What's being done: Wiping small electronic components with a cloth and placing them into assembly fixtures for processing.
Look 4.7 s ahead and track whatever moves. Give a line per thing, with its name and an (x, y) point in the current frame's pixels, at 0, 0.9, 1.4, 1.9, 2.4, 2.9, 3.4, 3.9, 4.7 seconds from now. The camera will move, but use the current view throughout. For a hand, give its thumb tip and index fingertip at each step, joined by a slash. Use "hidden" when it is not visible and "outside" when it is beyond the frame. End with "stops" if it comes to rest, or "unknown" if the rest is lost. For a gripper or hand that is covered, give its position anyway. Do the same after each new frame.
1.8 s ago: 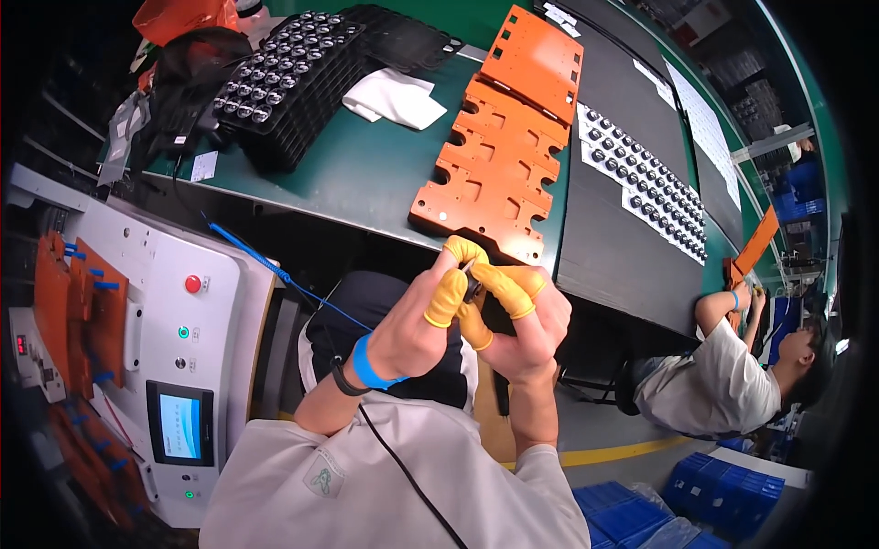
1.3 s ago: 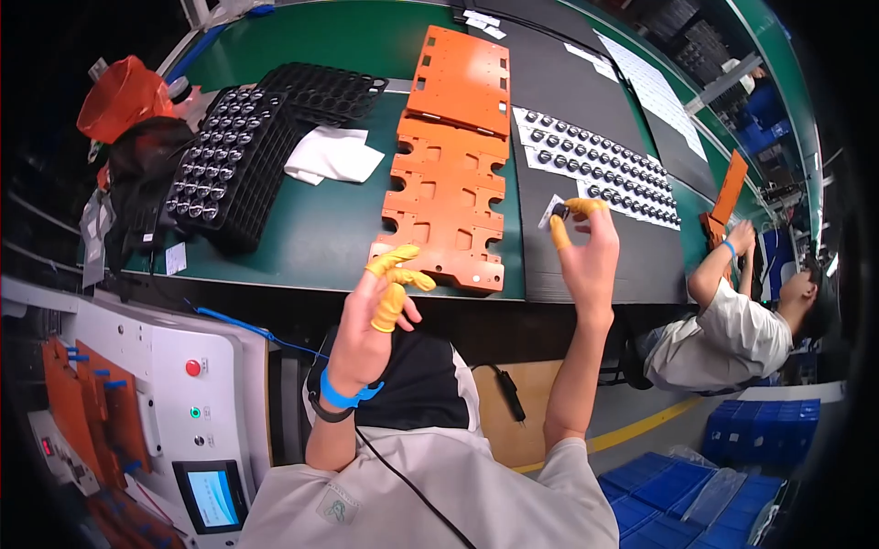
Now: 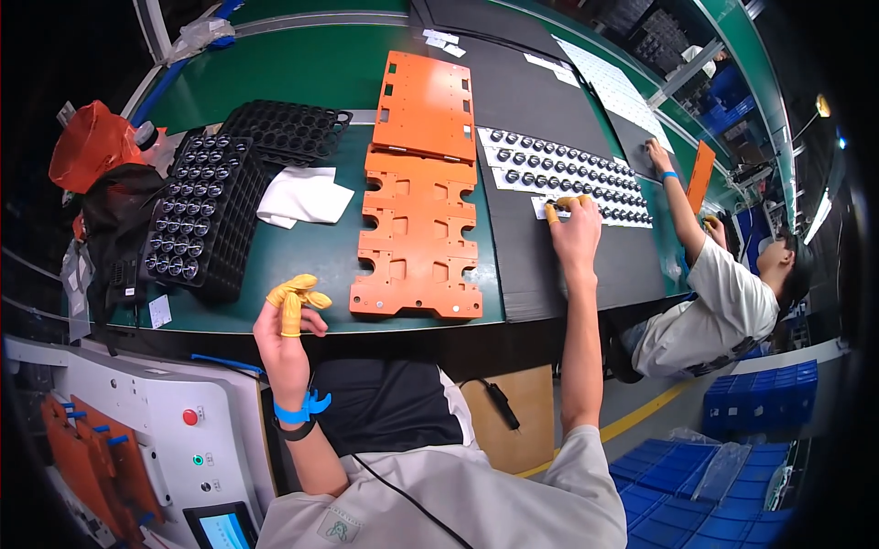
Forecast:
small white circuit board with black knob: (548, 207) (549, 202) (547, 202) (547, 202) (547, 202) (552, 197) (407, 340) (324, 374) (144, 416)
left hand: (288, 297)/(304, 280) (258, 303)/(280, 290) (260, 305)/(305, 295) (234, 324)/(308, 241) (327, 296)/(307, 257) (291, 284)/(300, 279) (376, 391)/(387, 314) (287, 408)/(348, 329) (141, 443)/(134, 408)
right hand: (549, 211)/(562, 202) (550, 206)/(560, 195) (563, 200)/(566, 220) (567, 201)/(559, 213) (600, 202)/(612, 195) (547, 207)/(560, 194) (413, 351)/(430, 324) (337, 389)/(321, 355) (125, 116)/(134, 105)

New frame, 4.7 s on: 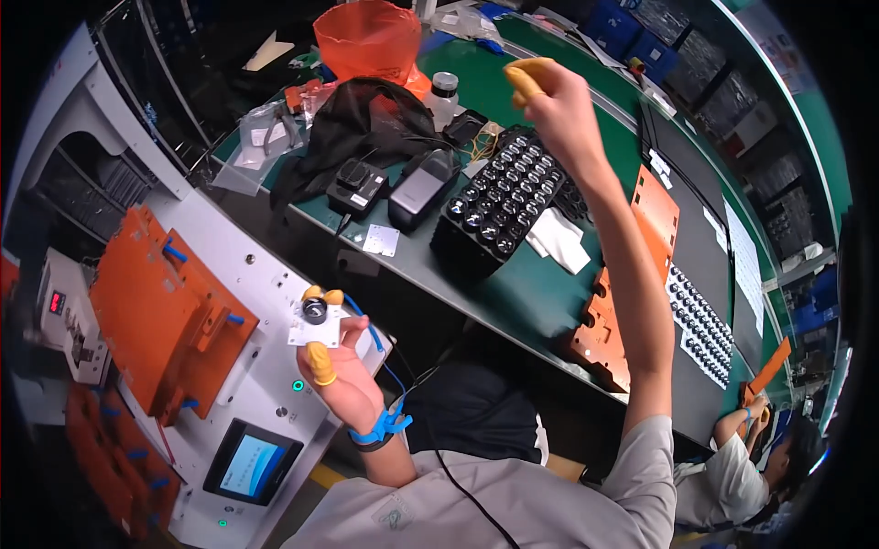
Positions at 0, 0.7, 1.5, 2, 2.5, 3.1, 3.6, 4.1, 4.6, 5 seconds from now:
small white circuit board with black knob: (315, 320) (331, 290) (549, 324) (574, 325) (543, 290) (521, 328) (590, 268) (568, 349) (528, 351) (550, 302)
white wiping cloth: (558, 239) (563, 259) (635, 218) (643, 338) (599, 333) (588, 335) (634, 313) (632, 318) (606, 349) (599, 349)
left hand: (303, 346)/(307, 305) (317, 308)/(323, 269) (534, 312)/(567, 308) (605, 344)/(594, 324) (569, 297)/(555, 285) (538, 335)/(544, 320) (611, 273)/(611, 262) (584, 334)/(598, 319) (555, 357)/(561, 344) (577, 311)/(576, 302)
right hand: (511, 75)/(508, 69) (594, 237)/(593, 237) (661, 188)/(648, 187) (662, 325)/(647, 325) (647, 310)/(654, 295) (615, 364)/(620, 356) (688, 287)/(692, 281) (657, 374)/(663, 366) (628, 392)/(634, 383) (637, 368)/(642, 353)

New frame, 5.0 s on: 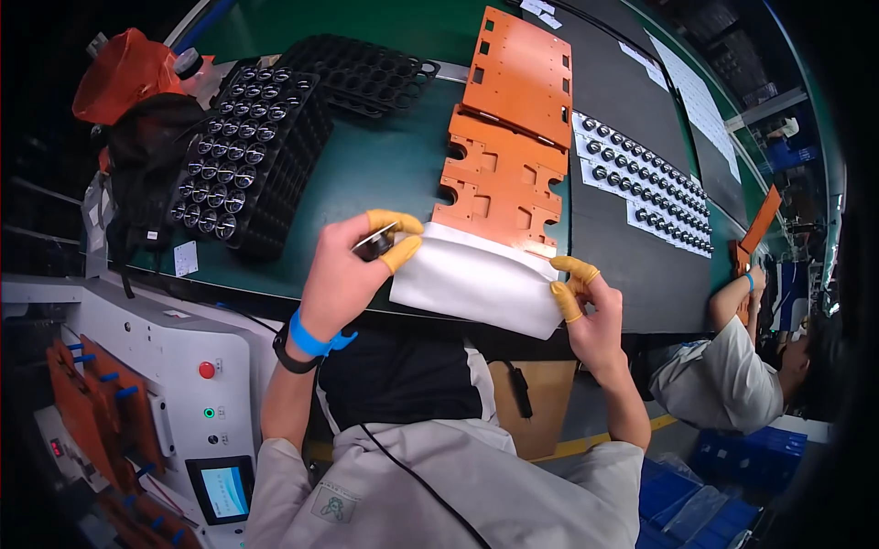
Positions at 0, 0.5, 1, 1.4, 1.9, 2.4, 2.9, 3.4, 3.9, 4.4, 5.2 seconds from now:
small white circuit board with black knob: (376, 242) (391, 219) (426, 317) (396, 323) (401, 300) (430, 249) (450, 234) (428, 246) (424, 264) (436, 287) (415, 310)
white wiping cloth: (478, 279) (476, 272) (481, 272) (478, 290) (496, 256) (492, 254) (490, 263) (495, 264) (515, 246) (499, 280) (457, 278)
left hand: (412, 244)/(411, 229) (416, 226)/(414, 208) (424, 309)/(421, 297) (417, 310)/(421, 291) (431, 306)/(432, 291) (452, 256)/(437, 236) (479, 253)/(469, 242) (478, 265)/(475, 250) (485, 270)/(476, 260) (491, 290)/(484, 276) (465, 317)/(468, 297)
right hand: (555, 285)/(557, 262) (563, 271)/(571, 251) (542, 326)/(540, 301) (564, 316)/(567, 304) (522, 186)/(522, 181) (554, 264)/(563, 258) (535, 280)/(549, 272) (490, 308)/(537, 258) (583, 323)/(537, 241) (489, 301)/(533, 282) (491, 319)/(507, 313)

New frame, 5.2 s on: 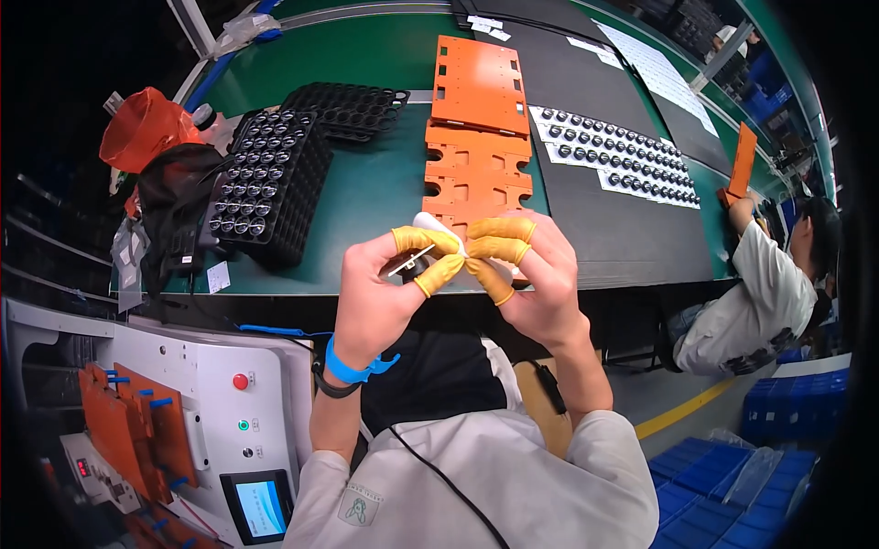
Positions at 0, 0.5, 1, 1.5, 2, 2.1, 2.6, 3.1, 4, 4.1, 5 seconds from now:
small white circuit board with black knob: (411, 262) (411, 279) (387, 251) (413, 257) (388, 249) (386, 253) (377, 289) (384, 284) (351, 261) (335, 260) (389, 250)
white wiping cloth: (439, 232) (459, 288) (465, 268) (481, 259) (451, 238) (462, 240) (459, 306) (444, 293) (420, 259) (408, 244) (213, 69)
left hand: (452, 262)/(451, 246) (447, 283)/(453, 254) (429, 246)/(433, 237) (454, 266)/(450, 250) (425, 236)/(428, 228) (427, 247)/(428, 232) (423, 285)/(427, 268) (423, 285)/(437, 267) (394, 259)/(393, 246) (373, 245)/(371, 236) (408, 242)/(413, 229)
right hand: (475, 262)/(481, 246) (481, 280)/(483, 263) (478, 264)/(480, 248) (493, 233)/(482, 233) (481, 240)/(470, 222) (490, 243)/(481, 217) (485, 312)/(471, 275) (496, 271)/(468, 241) (423, 250)/(423, 248) (418, 247)/(414, 239) (214, 66)/(217, 58)

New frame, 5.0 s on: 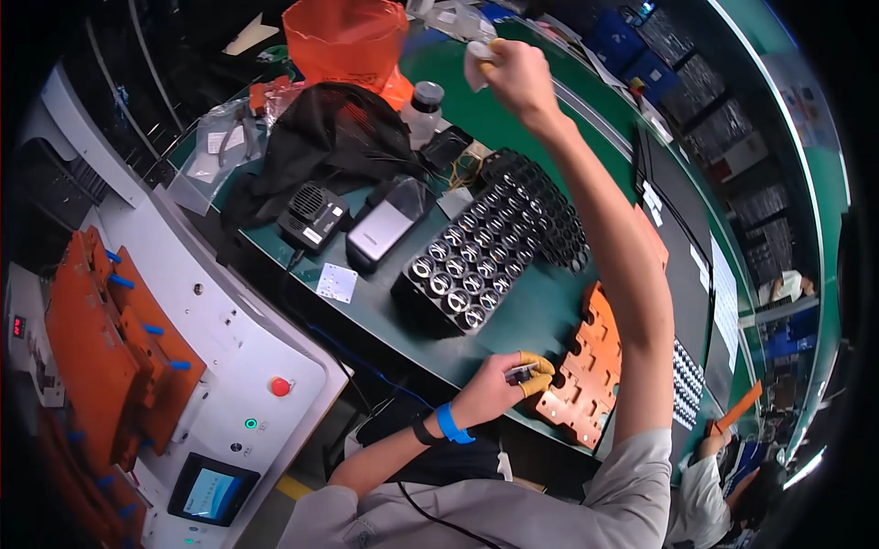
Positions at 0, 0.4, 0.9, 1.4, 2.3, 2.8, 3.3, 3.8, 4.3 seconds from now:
small white circuit board with black knob: (521, 373) (521, 376) (522, 382) (525, 379) (521, 369) (511, 358) (532, 389) hidden hidden
white wiping cloth: (478, 63) (423, 80) (429, 86) (427, 86) (435, 71) (588, 135) (629, 334) (555, 399) (537, 382)
left hand: (544, 381)/(549, 370) (546, 383)/(552, 371) (544, 389)/(553, 376) (546, 385)/(555, 374) (541, 376)/(551, 365) (532, 361)/(541, 355) (523, 371)/(559, 368) (515, 377)/(535, 342) (499, 370)/(511, 342)
right hand: (484, 63)/(488, 56) (432, 89)/(435, 83) (437, 107)/(445, 105) (436, 109)/(442, 109) (445, 68)/(441, 67) (614, 129)/(593, 123) (639, 326)/(626, 310) (532, 414)/(542, 396) (516, 394)/(524, 375)

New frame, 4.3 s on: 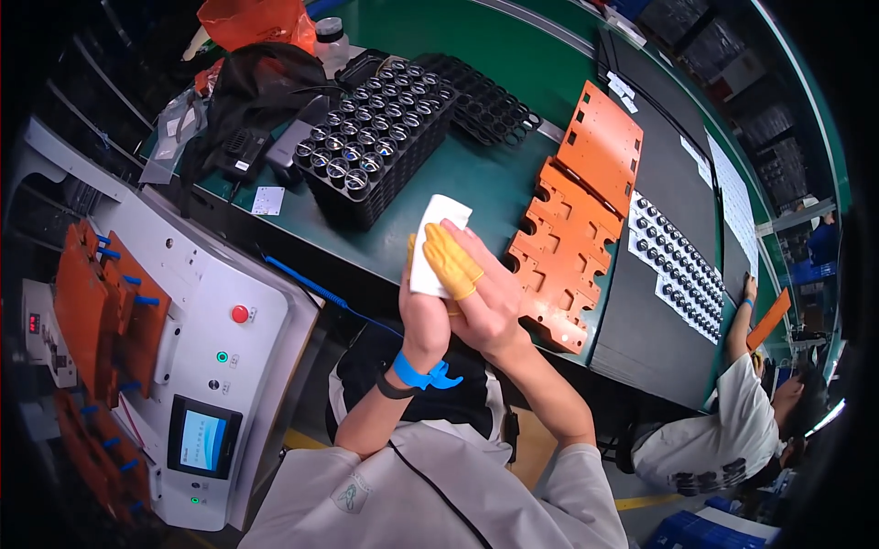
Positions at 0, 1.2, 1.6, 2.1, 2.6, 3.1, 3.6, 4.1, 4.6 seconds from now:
small white circuit board with black knob: hidden hidden hidden (401, 265) (430, 249) (423, 247) (404, 241) (486, 296) (660, 281)
white wiping cloth: (438, 244) (411, 254) (405, 263) (448, 153) (335, 5) (321, 22) stops
left hand: (420, 252)/(439, 226) (373, 252)/(410, 222) (371, 255)/(407, 221) (357, 238)/(403, 208) (408, 228)/(427, 199) (401, 231)/(417, 203) (358, 222)/(423, 194) (446, 277)/(499, 240) (498, 281)/(511, 247)
right hand: (441, 277)/(436, 247) (421, 286)/(415, 255) (418, 297)/(407, 268) (471, 136)/(458, 126) outside (331, 38)/(338, 34) (353, 62)/(362, 30) (504, 317)/(517, 278) (657, 288)/(671, 283)

